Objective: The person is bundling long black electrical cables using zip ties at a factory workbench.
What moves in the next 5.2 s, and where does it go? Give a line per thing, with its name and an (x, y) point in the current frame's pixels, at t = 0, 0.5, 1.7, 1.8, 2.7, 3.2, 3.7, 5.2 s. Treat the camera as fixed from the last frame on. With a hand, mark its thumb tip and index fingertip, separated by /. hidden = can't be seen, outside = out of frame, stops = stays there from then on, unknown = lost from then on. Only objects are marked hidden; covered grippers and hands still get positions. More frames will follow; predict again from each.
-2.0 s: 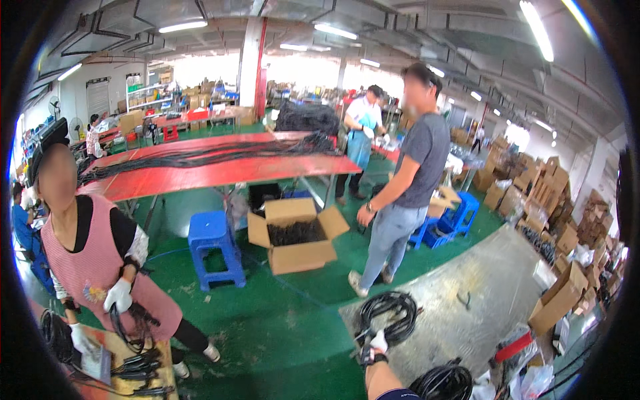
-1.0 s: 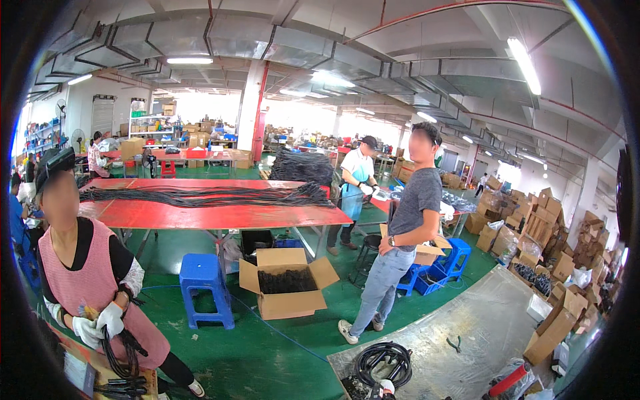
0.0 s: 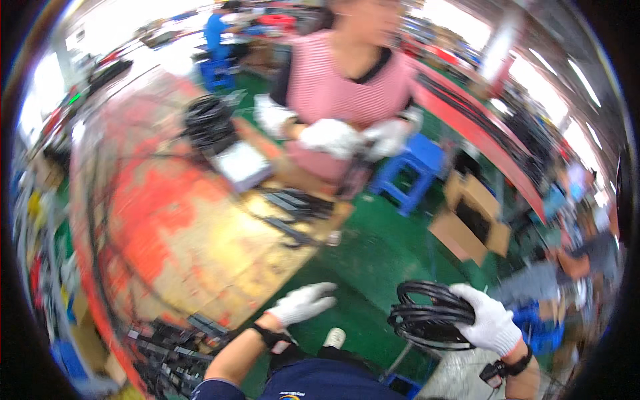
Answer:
coiled black cable with clamps: (432, 315) (219, 250) (218, 219) (215, 220) (215, 214) stops
left hand: (332, 301)/(331, 287) (183, 277)/(215, 259) (176, 238)/(175, 242) (178, 249)/(173, 254) (180, 359)/(177, 355) (179, 362)/(176, 358) (177, 351)/(174, 348) outside
right hand: (458, 324)/(455, 290) (241, 230)/(234, 192) (255, 254)/(237, 233) (254, 255)/(235, 233) (233, 252)/(220, 231) (265, 245)/(269, 209) (248, 250)/(239, 219) (208, 337)/(188, 326)

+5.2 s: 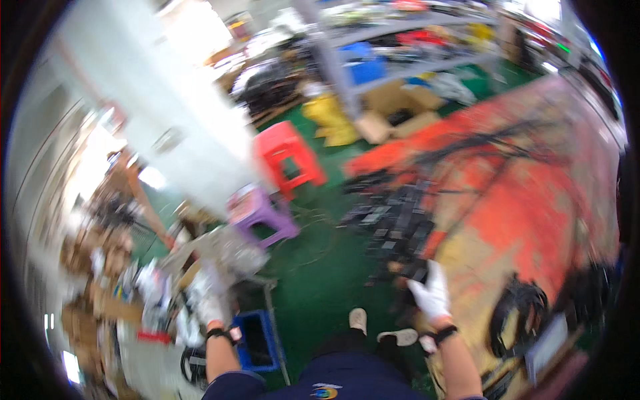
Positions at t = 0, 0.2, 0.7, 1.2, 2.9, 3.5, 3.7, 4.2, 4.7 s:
long black cable with clamp: (462, 212) (462, 212) (465, 223) (469, 235) (450, 252) (453, 253) (446, 235) (285, 210) (311, 268)
left hand: (217, 297)/(210, 286) (241, 321)/(223, 321) (204, 345)/(187, 344) (214, 328)/(204, 324) (290, 274)/(291, 253) (301, 271)/(302, 241) (305, 254)/(317, 228) (201, 264)/(208, 288) (204, 273)/(194, 266)
right hand: (412, 283)/(428, 261) (435, 315)/(436, 291) (437, 299)/(434, 274) (446, 295)/(441, 275) (322, 295)/(330, 287) (278, 278)/(302, 274) (300, 246)/(313, 234) (295, 233)/(291, 211) (387, 276)/(381, 263)

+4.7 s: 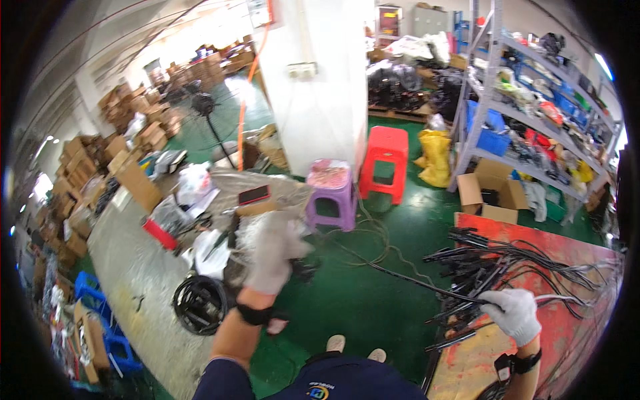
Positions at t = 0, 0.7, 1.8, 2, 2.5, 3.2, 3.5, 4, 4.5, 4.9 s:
long black cable with clamp: (400, 277) (398, 286) (376, 253) (408, 269) (414, 293) (326, 262) (400, 274) (414, 289) (362, 321) (305, 293)
left hand: (301, 228)/(290, 214) (358, 251)/(380, 286) (351, 226)/(364, 240) (383, 248)/(391, 271) (380, 273)/(386, 307) (295, 241)/(305, 257) (369, 262)/(377, 278) (389, 286)/(391, 304) (297, 337)/(296, 331) (284, 294)/(284, 295)
right hand: (483, 310)/(485, 299) (439, 225)/(431, 210) (432, 296)/(434, 283) (430, 255)/(434, 239) (445, 253)/(450, 235) (480, 304)/(485, 292) (443, 286)/(455, 271) (450, 284)/(456, 268) (513, 266)/(505, 251) (506, 271)/(520, 250)

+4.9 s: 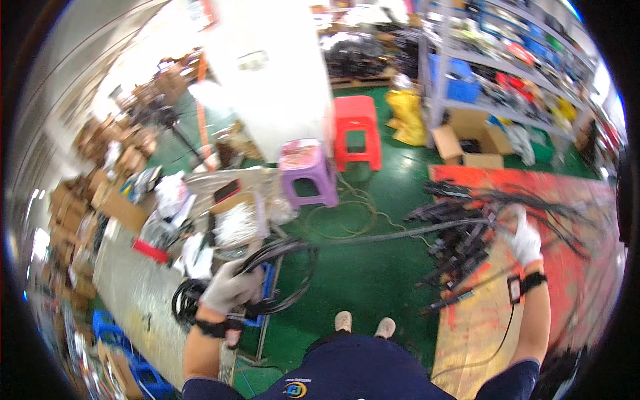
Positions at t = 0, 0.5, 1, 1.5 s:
long black cable with clamp: (280, 272) (310, 287) (270, 291) (235, 297)
left hand: (258, 275)/(260, 276) (324, 303)/(327, 298) (286, 314)/(301, 324) (239, 314)/(245, 310)
right hand: (499, 232)/(513, 208) (337, 286)/(315, 277) (287, 297)/(282, 287) (242, 292)/(229, 287)

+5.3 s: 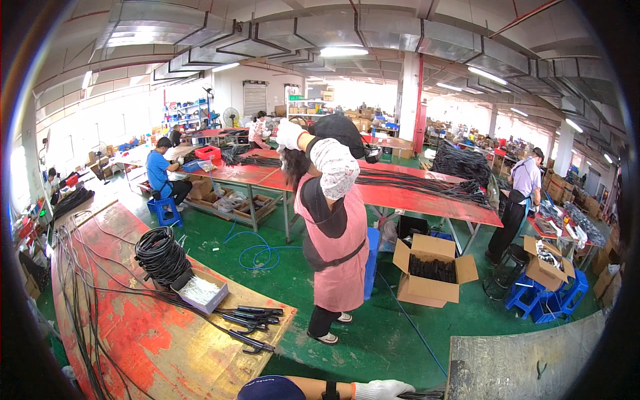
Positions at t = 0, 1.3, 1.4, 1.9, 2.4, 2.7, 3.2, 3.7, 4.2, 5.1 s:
long black cable with clamp: (422, 395) (426, 396) (426, 397) outside (425, 398) outside outside outside outside outside
left hand: outside outside outside outside outside outside outside/(420, 396) outside/(477, 393) outside outside

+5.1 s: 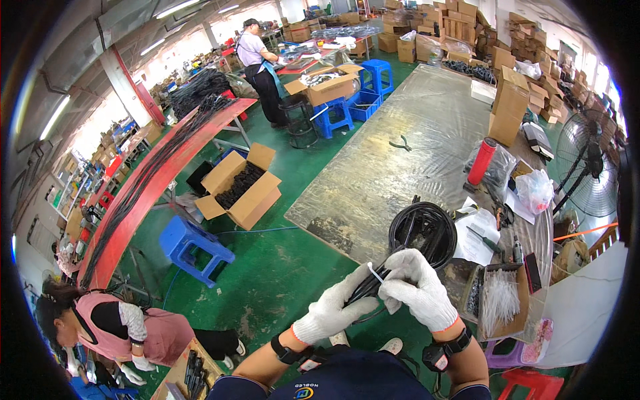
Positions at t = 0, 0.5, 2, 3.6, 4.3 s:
long black cable with clamp: (370, 288) (371, 293) (454, 238) (386, 254) hidden
left hand: (375, 304)/(370, 263) (376, 309)/(376, 269) (429, 286)/(439, 283) (292, 366)/(281, 358) (281, 374)/(272, 369)
right hand: (387, 285)/(389, 264) (386, 285)/(390, 262) (458, 259)/(465, 243) (340, 304)/(330, 297) (313, 310)/(305, 311)

